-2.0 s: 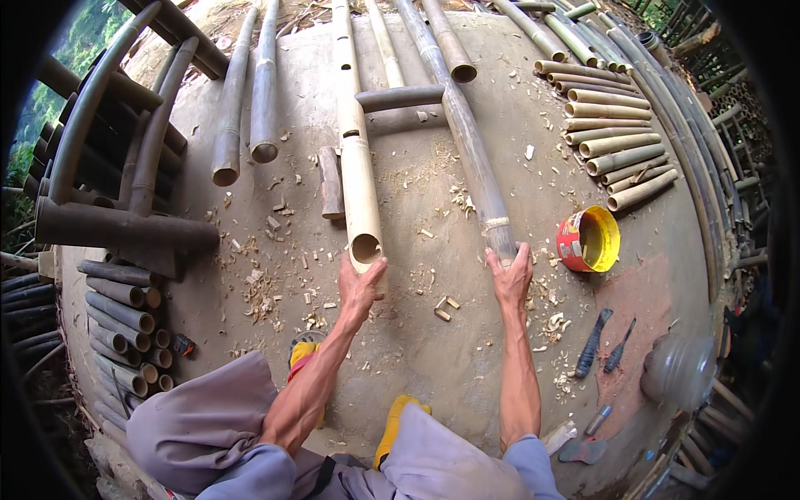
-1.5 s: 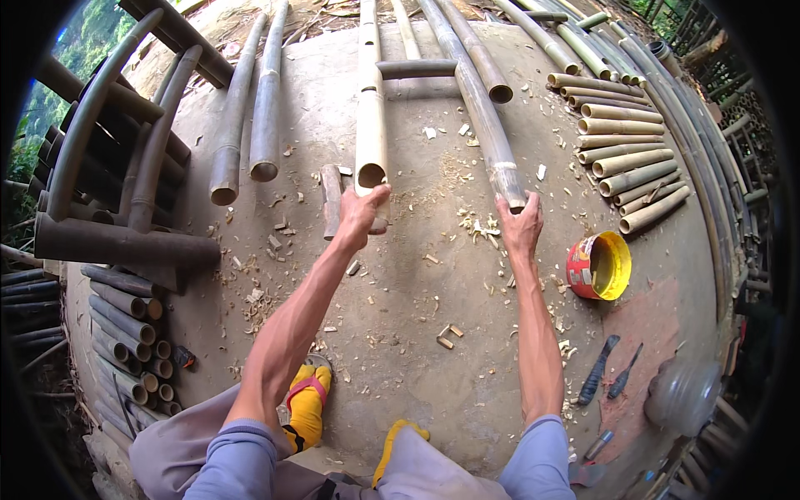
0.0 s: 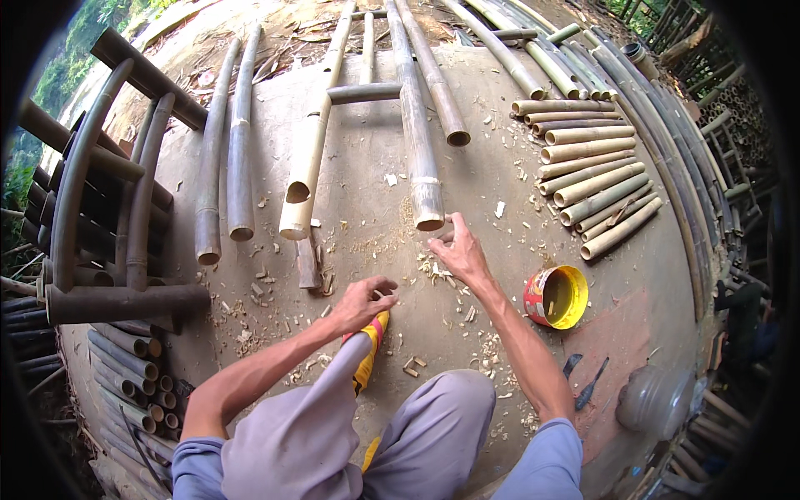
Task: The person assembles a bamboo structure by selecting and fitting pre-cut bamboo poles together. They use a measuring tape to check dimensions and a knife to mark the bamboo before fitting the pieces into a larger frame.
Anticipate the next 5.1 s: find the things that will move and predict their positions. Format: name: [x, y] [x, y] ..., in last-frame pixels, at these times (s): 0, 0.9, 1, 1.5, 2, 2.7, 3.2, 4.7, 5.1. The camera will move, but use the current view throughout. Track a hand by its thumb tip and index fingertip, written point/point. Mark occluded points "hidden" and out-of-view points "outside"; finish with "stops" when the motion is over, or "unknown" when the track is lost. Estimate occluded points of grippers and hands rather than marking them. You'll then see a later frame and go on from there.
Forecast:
bamboo frame with pale holed rail and dark rail: [365, 92] [365, 92] [365, 92] [372, 86] [383, 67] [395, 60] [397, 60] [397, 52] [397, 52]
long brown bamboo pole: [428, 65] [453, 70] [462, 72] [486, 67] stops
long blue-gray bamboo pole: [240, 125] [240, 125] [240, 125] [240, 125] [240, 125] [240, 125] [240, 122] [360, 134] [377, 127]
left hand: [395, 299]/[394, 288] [270, 273]/[265, 272] [272, 259]/[258, 257] [313, 216]/[313, 219] [339, 166]/[329, 170] [304, 218]/[291, 205] [257, 219]/[233, 217] [381, 190]/[396, 200] [430, 248]/[433, 254]
right hand: [433, 238]/[450, 216] [484, 134]/[503, 135] [498, 136]/[516, 139] [500, 158]/[511, 156] [444, 147]/[460, 133] [479, 121]/[490, 118] [482, 122]/[493, 119] [435, 330]/[457, 272] [459, 432]/[488, 384]

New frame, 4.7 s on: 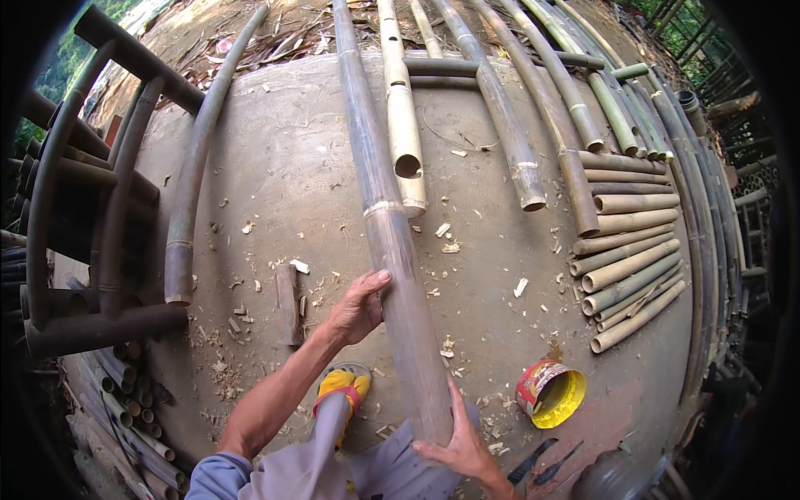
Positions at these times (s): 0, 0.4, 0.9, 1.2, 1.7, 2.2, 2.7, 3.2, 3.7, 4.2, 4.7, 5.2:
long blue-gray bamboo pole: [375, 175] [397, 178] [527, 182] [530, 185] [471, 168] [455, 164] [462, 136] [480, 79] [486, 74] [476, 68] [483, 80] [483, 80]
long gray bamboo pole: [196, 144] [196, 144] [196, 144] [196, 144] [196, 144] [196, 144] [196, 144] [196, 144] [196, 144] [199, 144] [311, 172] [340, 187]
left hand: [386, 270]/[404, 272] [428, 359]/[432, 353] [519, 357]/[519, 354] [522, 357]/[520, 356] [486, 334]/[491, 334] [471, 300]/[476, 309] [401, 297]/[403, 292] [280, 299]/[278, 290] [214, 292]/[198, 280] [198, 273]/[183, 257] [409, 380]/[402, 371] [381, 269]/[394, 277]
right hand: [410, 447]/[453, 378] outside/[454, 473] outside/[499, 476] outside/[498, 477] [440, 491]/[489, 458] [428, 473]/[479, 436] [456, 315]/[496, 279] [516, 174]/[516, 170] [512, 152]/[534, 150] [499, 154]/[527, 132] [386, 316]/[383, 285] [428, 495]/[465, 453]

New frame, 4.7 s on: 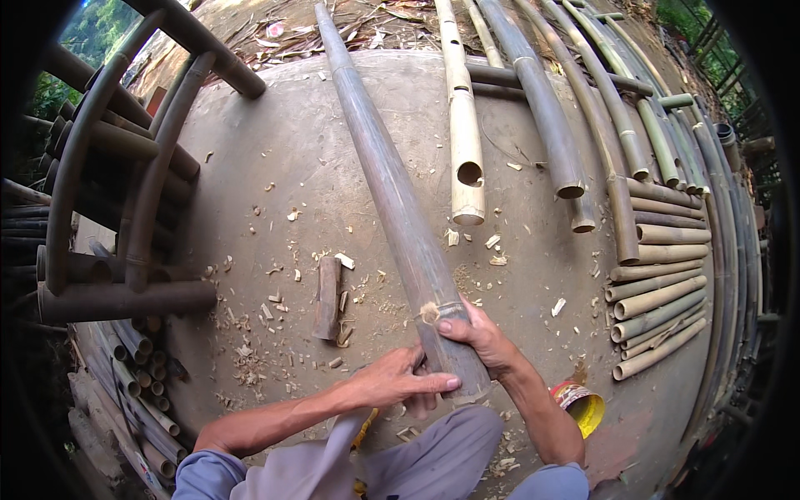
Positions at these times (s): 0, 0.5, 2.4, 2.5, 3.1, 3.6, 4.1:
bamboo frame with pale holed rail and dark rail: [492, 76] [492, 76] [495, 77] [492, 76] [494, 77] [495, 88] [511, 102]
long blue-gray bamboo pole: [535, 85] [535, 85] [535, 85] [535, 85] [543, 101] [544, 99] [566, 114]
long gray bamboo pole: [381, 169] [405, 187] [534, 116] [533, 114] [535, 117] [534, 126] [552, 139]
left hand: [451, 389]/[440, 379] [432, 275]/[440, 283] [472, 187]/[456, 174] [470, 188]/[453, 176] [471, 196]/[447, 173] [447, 225]/[426, 193] [483, 262]/[452, 215]
right hand: [439, 324]/[433, 290] outside/[482, 464] [567, 194]/[546, 196] [581, 196]/[579, 202] [593, 183]/[579, 182] [577, 227]/[576, 210] [600, 262]/[599, 249]

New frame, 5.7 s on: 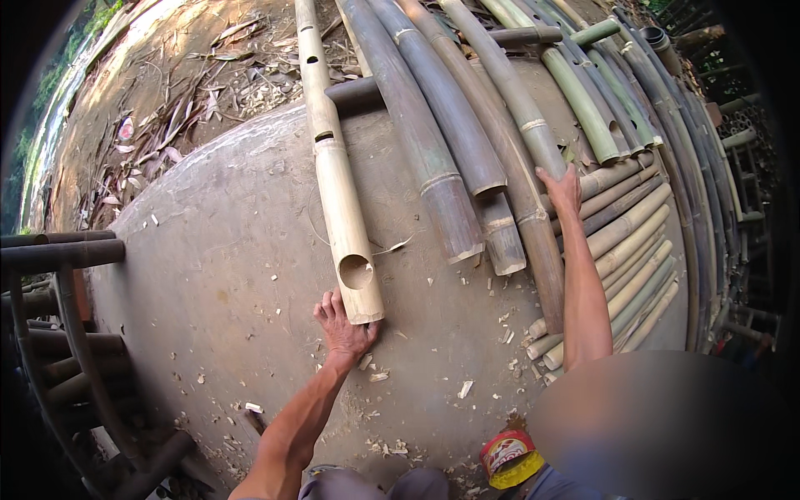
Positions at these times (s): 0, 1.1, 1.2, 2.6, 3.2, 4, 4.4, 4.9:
gray bamboo frame with short brown crosspiece: [500, 69] [539, 342] [539, 357] [358, 463] [282, 403] [194, 227] [208, 213] [208, 213]
left hand: [377, 316]/[351, 289] [365, 304]/[345, 280] [366, 309]/[345, 283] [372, 484]/[390, 455] [331, 463]/[349, 446] [223, 352]/[221, 339] [416, 363]/[425, 351] [477, 311]/[472, 275]
right hand: [540, 172]/[569, 163] [501, 480]/[550, 461] [497, 487]/[546, 469] outside outside [375, 479]/[381, 460] [415, 484]/[423, 470] [600, 287]/[613, 270]

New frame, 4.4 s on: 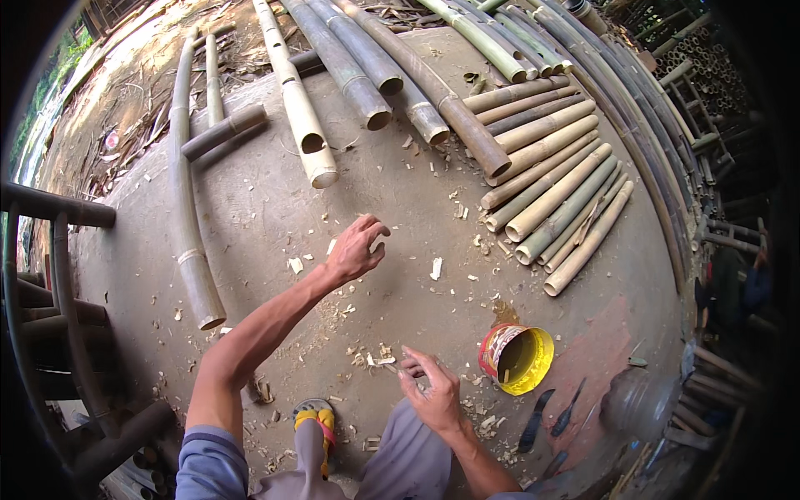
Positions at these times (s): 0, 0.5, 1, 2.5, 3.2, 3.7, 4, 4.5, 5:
pale green bamboo pole with holes: [470, 32] [470, 32] [475, 26] [538, 205] [324, 245] [247, 286] [223, 238] [149, 206] [141, 201]
left hand: [380, 247]/[385, 232] [430, 206]/[417, 174] [429, 214]/[414, 191] [476, 208]/[500, 223] [413, 361]/[415, 352] [289, 335]/[302, 331] [284, 370]/[286, 344] [176, 340]/[183, 340] [273, 287]/[268, 269]
right hand: [405, 373]/[409, 346] [531, 153]/[538, 140] [508, 88]/[531, 72] [523, 477]/[558, 449] outside/[505, 478] outside/[474, 468] [369, 465]/[397, 417] [354, 417]/[349, 384] [385, 382]/[385, 356]

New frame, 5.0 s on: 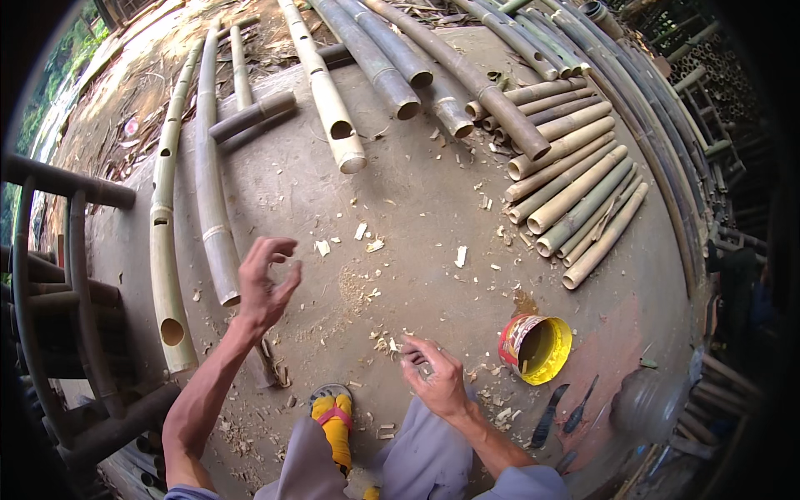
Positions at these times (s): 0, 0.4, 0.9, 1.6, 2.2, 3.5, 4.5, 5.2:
gray-brown bamboo pole with holes: [508, 34] [508, 34] [508, 34] [456, 22] [453, 100] [323, 326] [329, 360] [368, 439]
left hand: [298, 264]/[293, 246] [439, 177]/[423, 151] [443, 196]/[423, 169] [447, 195]/[426, 169] [435, 191]/[427, 179] outside/[253, 494] [296, 499]/[276, 462] [287, 492]/[275, 464]
right hand: [407, 363]/[408, 336] [561, 161]/[565, 146] [539, 89]/[557, 75] [492, 79]/[505, 70] [493, 255]/[488, 221] [328, 294]/[323, 281] [361, 328]/[343, 307] [588, 436]/[560, 378]

